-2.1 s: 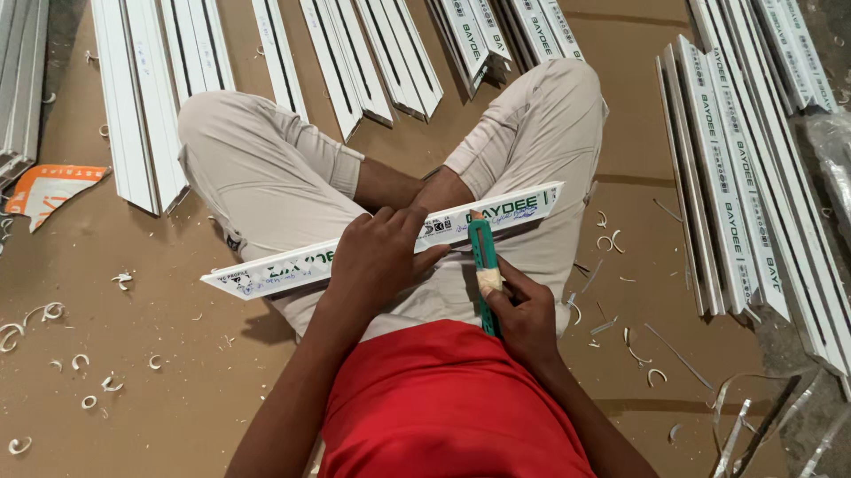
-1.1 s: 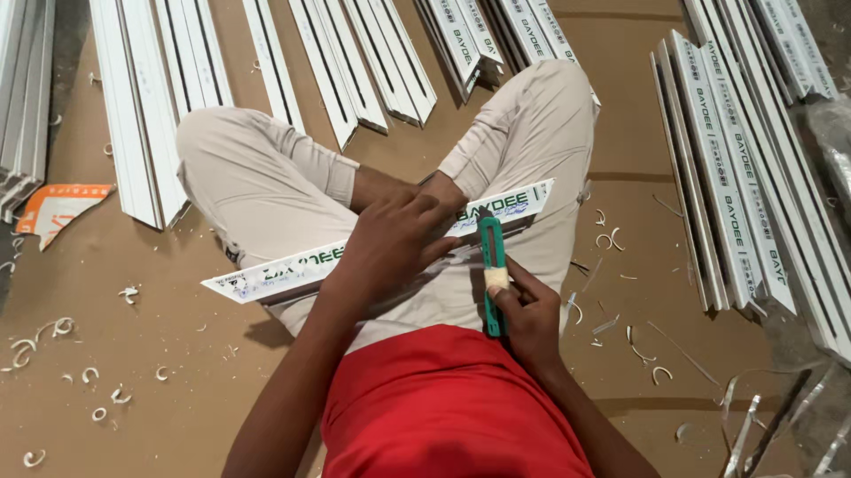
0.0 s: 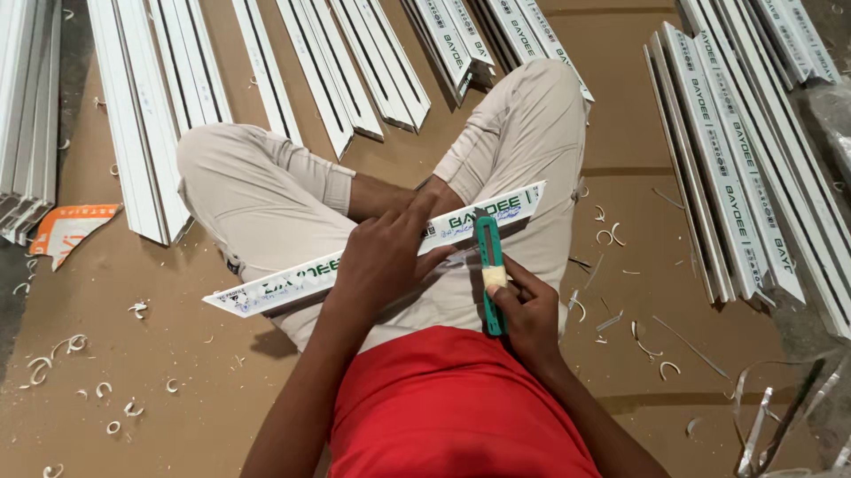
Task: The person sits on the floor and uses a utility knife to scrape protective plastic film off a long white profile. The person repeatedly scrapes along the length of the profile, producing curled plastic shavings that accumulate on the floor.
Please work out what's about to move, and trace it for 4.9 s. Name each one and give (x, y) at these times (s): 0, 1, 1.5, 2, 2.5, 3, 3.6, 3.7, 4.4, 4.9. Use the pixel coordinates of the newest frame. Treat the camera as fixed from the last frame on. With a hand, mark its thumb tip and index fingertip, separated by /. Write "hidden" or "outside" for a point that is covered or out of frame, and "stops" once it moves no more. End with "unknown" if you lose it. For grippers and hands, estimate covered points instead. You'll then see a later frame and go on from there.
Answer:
green utility knife: (492, 271) (479, 272) (477, 275) (467, 277) (482, 269) (489, 273) (484, 273) (476, 268) (485, 273) (478, 270)
left hand: (449, 253)/(424, 203) (448, 254)/(418, 226) stops
right hand: (492, 286)/(493, 253) (478, 289)/(482, 250) (475, 295)/(492, 237) (458, 293)/(480, 234) (478, 286)/(492, 236) (491, 287)/(482, 246) (487, 288)/(477, 246) (482, 283)/(471, 243) (489, 289)/(484, 247) (483, 283)/(474, 243)

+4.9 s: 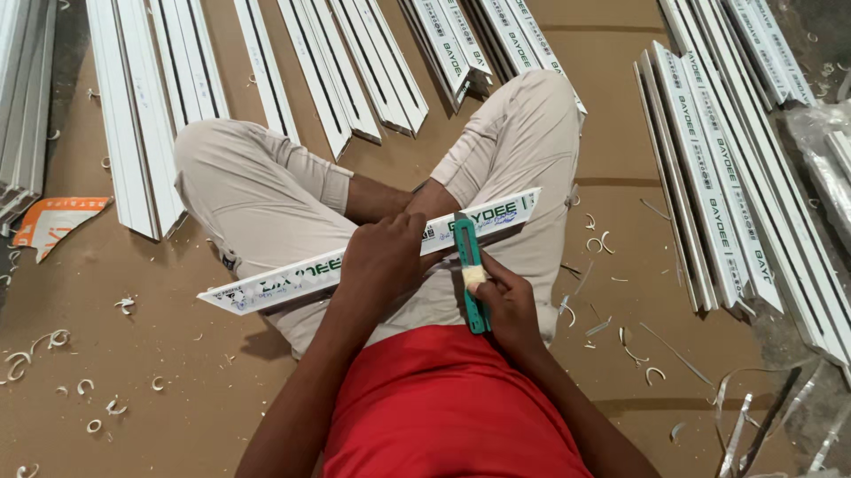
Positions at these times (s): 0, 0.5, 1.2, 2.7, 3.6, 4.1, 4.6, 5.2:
white mitered BAYDEE profile: (372, 252) (369, 251) (371, 248) (372, 246) (372, 252) (378, 243) (449, 218) (447, 223)
green utility knife: (471, 274) (503, 266) (499, 267) (488, 261) (491, 265) (488, 265) (445, 286) (441, 288)
left hand: (446, 256)/(413, 233) (469, 213)/(452, 211) (449, 203)/(442, 212) (120, 265)/(106, 278) (269, 264)/(251, 262) (323, 285)/(291, 251) (404, 267)/(370, 247) (402, 265)/(366, 247)
right hand: (475, 286)/(467, 247) (505, 279)/(491, 244) (502, 280)/(489, 244) (492, 271)/(482, 256) (496, 274)/(486, 260) (492, 276)/(485, 258) (445, 295)/(455, 242) (441, 297)/(452, 244)

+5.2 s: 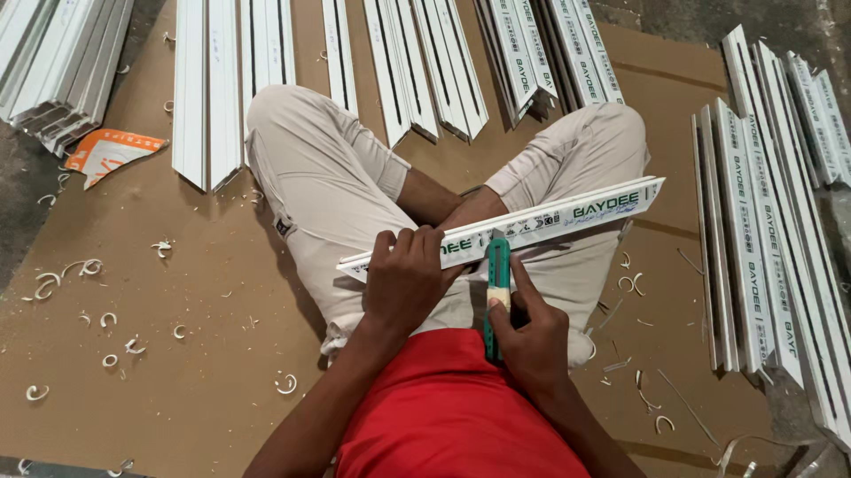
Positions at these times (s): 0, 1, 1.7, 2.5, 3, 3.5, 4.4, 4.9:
green utility knife: (497, 295) (491, 299) (508, 266) (514, 257) (521, 260) (531, 296) (512, 289) (529, 282)
left hand: (465, 264)/(436, 238) (462, 268)/(437, 238) (464, 269)/(436, 237) (465, 264)/(436, 240) (464, 266)/(436, 236) (461, 264)/(437, 240) (459, 263)/(437, 239) (473, 258)/(449, 224)
right hand: (494, 304)/(517, 254) (487, 307)/(509, 259) (522, 305)/(511, 261) (541, 301)/(518, 257) (540, 303)/(520, 259) (533, 303)/(535, 255) (518, 297)/(517, 253) (535, 289)/(536, 248)

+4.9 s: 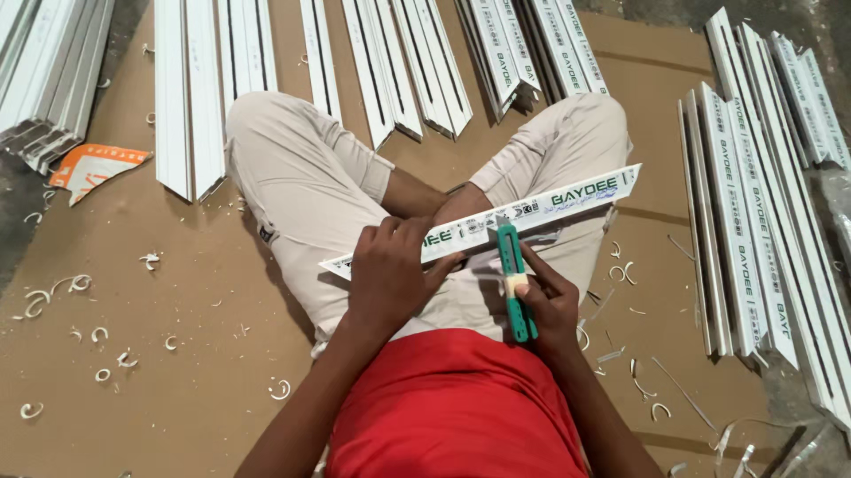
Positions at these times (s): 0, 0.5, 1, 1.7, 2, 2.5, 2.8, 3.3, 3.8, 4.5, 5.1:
white mitered BAYDEE profile: (483, 228) (483, 229) (483, 235) (481, 251) (470, 254) (467, 254) (469, 257) (469, 252) (468, 245) (451, 254) (450, 250)
green utility knife: (515, 280) (520, 280) (527, 277) (585, 281) (636, 286) (604, 284) (585, 288) (573, 289) (533, 314) (521, 314) (510, 316)
left hand: (456, 258)/(430, 225) (472, 217)/(462, 213) (380, 199)/(366, 186) (391, 300)/(380, 254) (375, 305)/(364, 261) (372, 304)/(362, 264) (373, 304)/(364, 262) (401, 292)/(385, 251) (488, 267)/(475, 230) (473, 271)/(457, 235) (466, 271)/(446, 239)
right hand: (520, 287)/(520, 245) (526, 285)/(527, 247) (535, 282)/(533, 242) (589, 303)/(589, 268) (643, 294)/(630, 284) (600, 291)/(605, 271) (576, 298)/(591, 275) (567, 298)/(577, 275) (535, 314)/(524, 307) (519, 309)/(509, 302) (506, 311)/(500, 297)

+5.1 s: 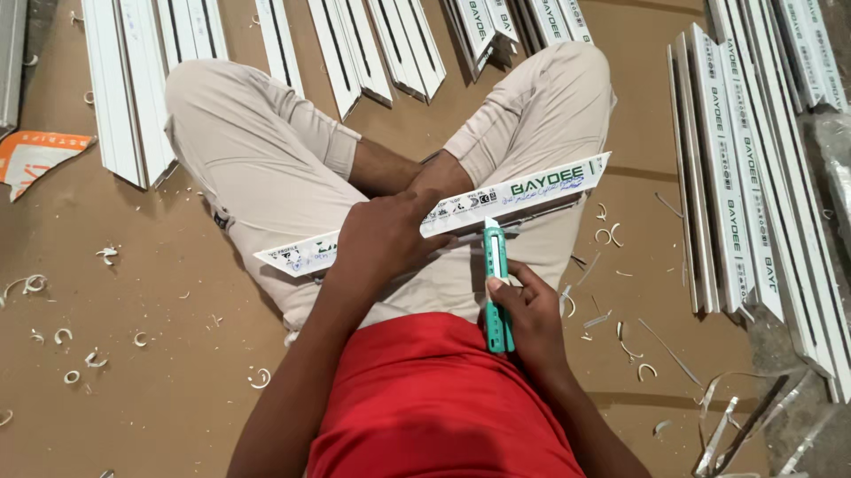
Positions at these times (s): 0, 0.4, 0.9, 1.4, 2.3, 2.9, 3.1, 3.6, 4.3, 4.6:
left hand: (450, 242)/(428, 208) (451, 242)/(429, 208) (452, 241)/(428, 209) (483, 233)/(467, 197) (483, 235)/(473, 189) stops
right hand: (492, 282)/(486, 266) (494, 280)/(487, 267) (490, 277)/(483, 259) (497, 280)/(491, 260) (481, 290)/(495, 254) (482, 284)/(499, 250) (480, 284)/(497, 247) (481, 289)/(496, 257) (498, 286)/(490, 264) (498, 283)/(490, 257)

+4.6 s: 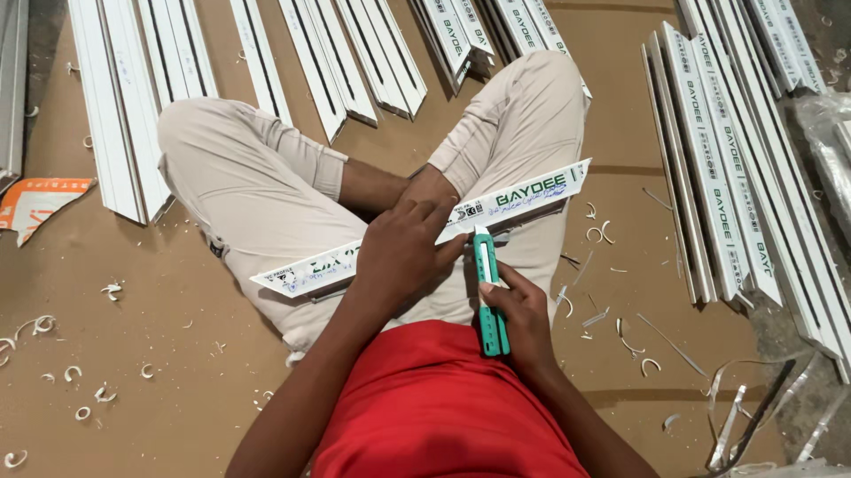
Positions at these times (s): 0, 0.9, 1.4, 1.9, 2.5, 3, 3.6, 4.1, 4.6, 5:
left hand: (464, 240)/(450, 201) (478, 223)/(456, 202) (464, 223)/(461, 206) (464, 238)/(453, 192) (457, 241)/(447, 198) (457, 241)/(446, 204) (474, 232)/(477, 213) (473, 228)/(473, 216) (470, 238)/(476, 214) (429, 190)/(429, 178)

